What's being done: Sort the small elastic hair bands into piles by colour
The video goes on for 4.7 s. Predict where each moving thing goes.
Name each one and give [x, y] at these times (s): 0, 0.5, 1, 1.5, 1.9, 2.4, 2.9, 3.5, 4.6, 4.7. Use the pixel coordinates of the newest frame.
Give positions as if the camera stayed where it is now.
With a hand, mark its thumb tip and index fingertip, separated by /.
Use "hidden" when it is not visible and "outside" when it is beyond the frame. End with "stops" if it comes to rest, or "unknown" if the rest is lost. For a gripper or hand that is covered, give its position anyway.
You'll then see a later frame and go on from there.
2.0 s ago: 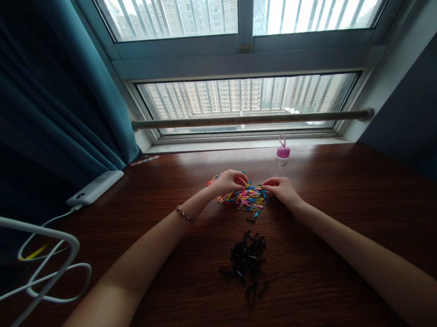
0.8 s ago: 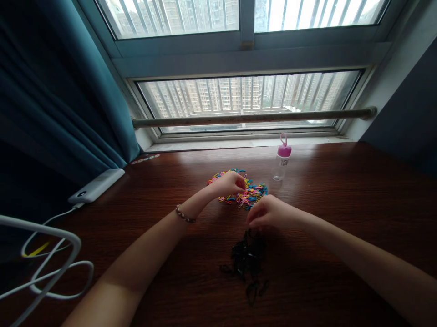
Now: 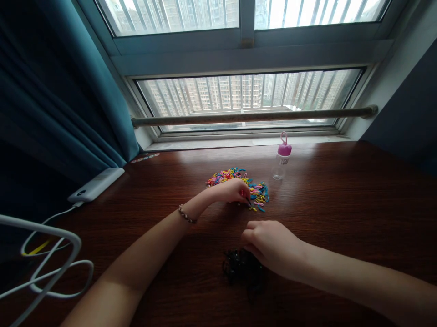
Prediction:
pile of multicoloured elastic hair bands: [240, 185] [242, 194] [240, 187] [235, 184] [236, 185] [244, 191] [237, 184] [241, 188] [233, 186] [231, 186]
small black elastic hair band: hidden hidden hidden hidden hidden [261, 186] [263, 173] [262, 174] hidden hidden
left hand: [249, 204]/[250, 203] [246, 189]/[247, 190] [246, 212]/[244, 212] [260, 220]/[253, 229] [252, 197]/[266, 196] [242, 185]/[248, 188] [255, 199]/[271, 203] [249, 191]/[250, 195] [263, 198]/[263, 199] [260, 194]/[261, 193]
right hand: [249, 243]/[250, 249] [259, 194]/[256, 195] [263, 182]/[262, 188] [267, 190]/[263, 190] [269, 192]/[271, 193] [265, 189]/[263, 189] [268, 177]/[267, 179] [267, 176]/[267, 178] [244, 225]/[248, 229] [250, 198]/[253, 200]

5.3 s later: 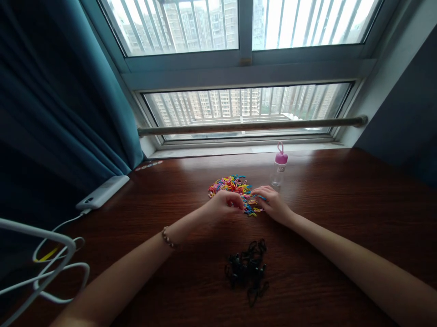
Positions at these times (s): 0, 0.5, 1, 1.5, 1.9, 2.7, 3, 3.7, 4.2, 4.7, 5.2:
small black elastic hair band: hidden [244, 226] [244, 226] [244, 226] [244, 226] [236, 254] hidden hidden hidden hidden hidden
left hand: [243, 212]/[243, 211] [233, 208]/[241, 199] [232, 208]/[233, 210] [238, 215]/[248, 203] [210, 182]/[221, 188] [225, 192]/[231, 194] [233, 205]/[238, 205] [213, 183]/[222, 191] [232, 213]/[241, 208] [215, 185]/[221, 184] [218, 186]/[224, 189]
right hand: [257, 197]/[251, 196] [260, 193]/[255, 194] [255, 197]/[254, 200] [260, 188]/[254, 191] [250, 209]/[241, 207] [238, 247]/[239, 249] [242, 198]/[234, 196] [251, 185]/[252, 194] [259, 178]/[253, 178] [246, 194]/[241, 192] [252, 184]/[247, 188]

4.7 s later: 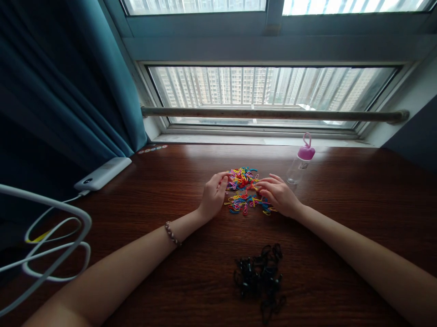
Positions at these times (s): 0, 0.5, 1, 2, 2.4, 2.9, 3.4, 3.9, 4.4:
left hand: [227, 178]/[233, 176] [229, 179]/[235, 182] [234, 183]/[237, 180] [235, 183]/[238, 182] unknown
right hand: [261, 192]/[254, 187] [270, 181]/[262, 184] [264, 184]/[258, 178] [270, 177]/[264, 177] [259, 188]/[253, 180] [257, 189]/[251, 184] [263, 183]/[255, 181] [260, 187]/[252, 202] [248, 265]/[252, 290]

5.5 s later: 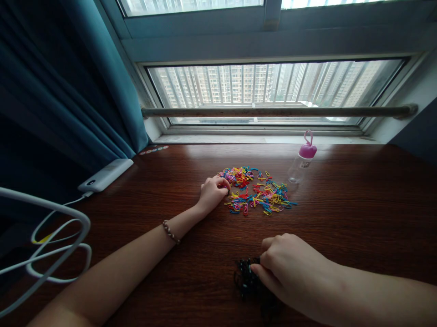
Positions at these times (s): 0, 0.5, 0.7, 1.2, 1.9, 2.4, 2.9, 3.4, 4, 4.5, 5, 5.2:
small black elastic hair band: hidden hidden hidden hidden [227, 191] [230, 188] [255, 242] hidden hidden hidden hidden hidden
left hand: [224, 190]/[229, 190] [232, 186]/[232, 188] [230, 186]/[231, 187] [229, 192]/[232, 191] [227, 187]/[230, 189] [231, 191]/[231, 192] [256, 242]/[258, 242] [232, 189]/[239, 180] [229, 187]/[232, 184] [239, 205]/[247, 193] [234, 199]/[240, 196] [237, 199]/[244, 192]
right hand: [258, 264]/[273, 281] [257, 264]/[265, 273] [256, 269]/[266, 273] [258, 272]/[266, 277] [263, 264]/[268, 270] [262, 264]/[268, 269] [267, 218]/[274, 226] [245, 191]/[236, 180] [265, 167]/[267, 181] [256, 175]/[257, 186] [247, 208]/[251, 203] [250, 213]/[252, 205]

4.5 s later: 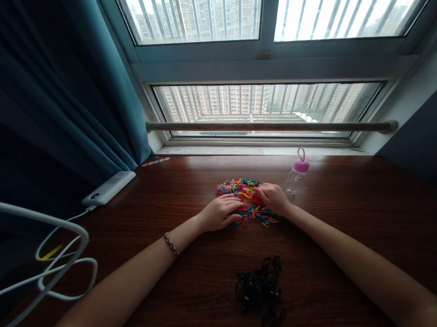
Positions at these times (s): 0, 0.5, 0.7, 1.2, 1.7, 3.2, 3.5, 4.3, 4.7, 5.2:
left hand: [240, 218]/[247, 206] [235, 212]/[240, 209] [237, 212]/[244, 206] [240, 211]/[244, 199] [246, 202]/[252, 191] [237, 193]/[240, 188] [237, 200]/[242, 191] [241, 191]/[239, 184] [241, 188]/[241, 189] [256, 247]/[257, 244]
right hand: [255, 189]/[256, 198] [247, 221]/[251, 216] [250, 226]/[252, 218] [263, 188]/[257, 188] [267, 186]/[261, 184] [263, 187]/[261, 186] [264, 186]/[260, 184] [261, 189]/[257, 187] [260, 191]/[261, 188] [264, 189]/[256, 188]

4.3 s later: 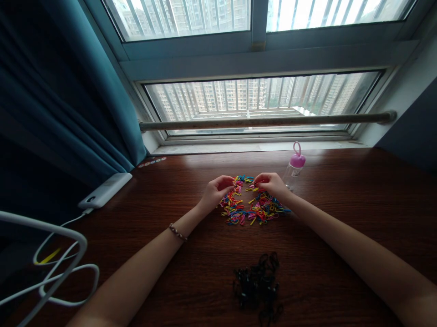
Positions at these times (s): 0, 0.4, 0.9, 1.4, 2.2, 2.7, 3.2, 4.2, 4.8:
small black elastic hair band: hidden hidden [250, 244] [252, 264] [252, 269] hidden hidden hidden hidden
left hand: [236, 189]/[235, 182] [236, 186]/[237, 186] [252, 245]/[253, 241] [251, 265]/[254, 265] [249, 273]/[255, 271] [255, 213]/[264, 206] [258, 220]/[267, 214] [262, 231]/[264, 233] [269, 251]/[268, 253]
right hand: [257, 186]/[254, 184] [256, 188]/[257, 185] [260, 185]/[252, 185] [253, 188]/[254, 188] [265, 187]/[256, 190] [269, 239]/[270, 252] [263, 299]/[257, 291] [271, 210]/[269, 213] [251, 188]/[245, 184]

